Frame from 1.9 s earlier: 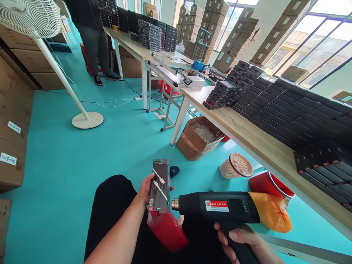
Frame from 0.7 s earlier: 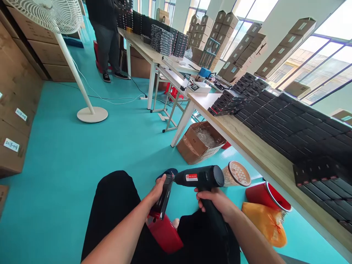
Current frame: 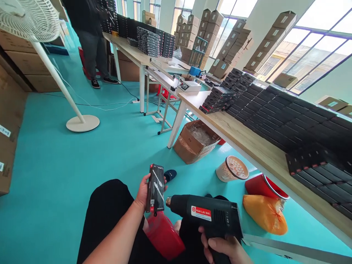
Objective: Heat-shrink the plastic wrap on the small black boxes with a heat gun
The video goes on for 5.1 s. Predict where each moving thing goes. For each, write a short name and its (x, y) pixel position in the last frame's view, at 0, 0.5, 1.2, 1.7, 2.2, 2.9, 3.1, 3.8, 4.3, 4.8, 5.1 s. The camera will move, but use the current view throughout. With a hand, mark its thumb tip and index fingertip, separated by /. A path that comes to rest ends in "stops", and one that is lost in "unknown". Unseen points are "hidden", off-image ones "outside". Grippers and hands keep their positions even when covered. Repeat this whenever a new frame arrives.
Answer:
left hand: (153, 174)/(163, 175) (160, 179)/(168, 188) (156, 174)/(168, 175) (163, 179)/(173, 184) (161, 180)/(169, 185) (160, 179)/(167, 180) (160, 180)/(170, 182) (157, 180)/(164, 181) (154, 179)/(164, 175) (145, 174)/(153, 167) (143, 171)/(150, 166)
right hand: (208, 236)/(198, 229) (208, 206)/(201, 203) (209, 220)/(201, 220) (217, 207)/(209, 203) (197, 220)/(199, 225) (195, 218)/(196, 222) (198, 192)/(196, 188) (207, 223)/(205, 224) (201, 240)/(203, 244) (193, 245)/(193, 251) (199, 231)/(194, 234)

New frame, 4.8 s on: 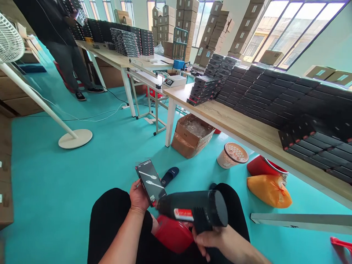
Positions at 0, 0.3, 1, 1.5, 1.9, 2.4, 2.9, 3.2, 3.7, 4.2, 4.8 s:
left hand: (141, 178)/(149, 170) (139, 176)/(146, 169) (133, 178)/(143, 172) (135, 177)/(141, 176) (134, 178)/(141, 176) (136, 178)/(143, 173) (145, 184)/(147, 177) (149, 185)/(149, 182) (156, 191)/(158, 185) (151, 183)/(153, 182) (153, 179)/(164, 178)
right hand: (193, 238)/(195, 243) (197, 223)/(194, 226) (184, 215)/(187, 223) (183, 212)/(182, 212) (185, 208)/(183, 206) (198, 202)/(191, 200) (212, 211)/(203, 209) (205, 218)/(197, 213) (192, 186)/(190, 184) (196, 227)/(191, 221) (215, 200)/(207, 199)

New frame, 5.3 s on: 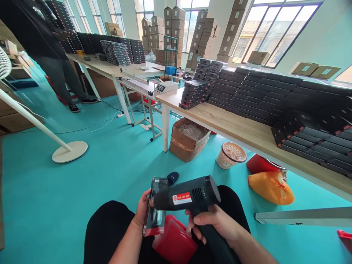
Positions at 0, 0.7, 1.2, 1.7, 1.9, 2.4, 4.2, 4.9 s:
left hand: (154, 189)/(161, 192) (154, 190)/(162, 190) (154, 190)/(163, 190) (152, 189)/(162, 189) (153, 189)/(163, 189) (144, 187)/(155, 182) unknown
right hand: (195, 213)/(188, 209) (191, 201)/(185, 199) (193, 192)/(191, 190) (200, 223)/(195, 217) (198, 214)/(194, 209) (196, 242)/(196, 245) (185, 213)/(184, 211) (203, 252)/(197, 244)

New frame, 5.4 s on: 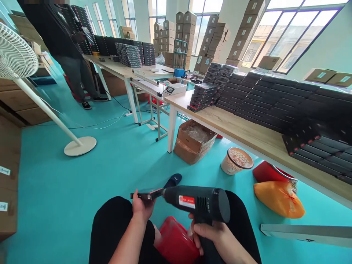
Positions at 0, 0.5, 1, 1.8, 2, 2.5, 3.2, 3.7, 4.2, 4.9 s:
left hand: (138, 190)/(144, 185) (144, 187)/(149, 184) (166, 198)/(165, 187) (165, 197)/(164, 190) (162, 198)/(163, 190) (161, 199)/(164, 190) (159, 194)/(162, 188) stops
right hand: (194, 228)/(190, 234) (188, 237)/(189, 243) (210, 202)/(204, 200) (214, 200)/(210, 199) (202, 207)/(199, 201) (195, 207)/(192, 202) (195, 205)/(192, 201) (200, 207)/(197, 203) (194, 207)/(192, 203) (197, 215)/(194, 212)

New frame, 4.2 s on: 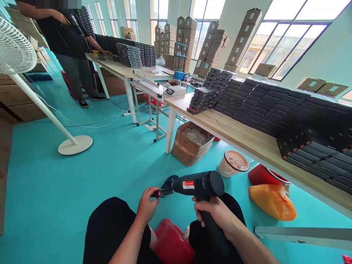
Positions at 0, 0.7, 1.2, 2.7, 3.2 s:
left hand: (155, 196)/(159, 189) (157, 194)/(159, 189) (152, 191)/(157, 185) (147, 182)/(152, 189) (146, 183)/(154, 183)
right hand: (191, 207)/(189, 202) (194, 214)/(191, 211) (200, 194)/(196, 194) (192, 214)/(188, 211) (203, 216)/(198, 214)

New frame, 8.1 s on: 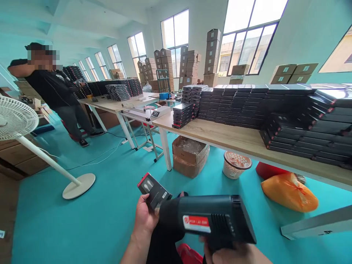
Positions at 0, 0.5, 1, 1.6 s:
left hand: (152, 194)/(157, 186) (153, 199)/(170, 200) unknown

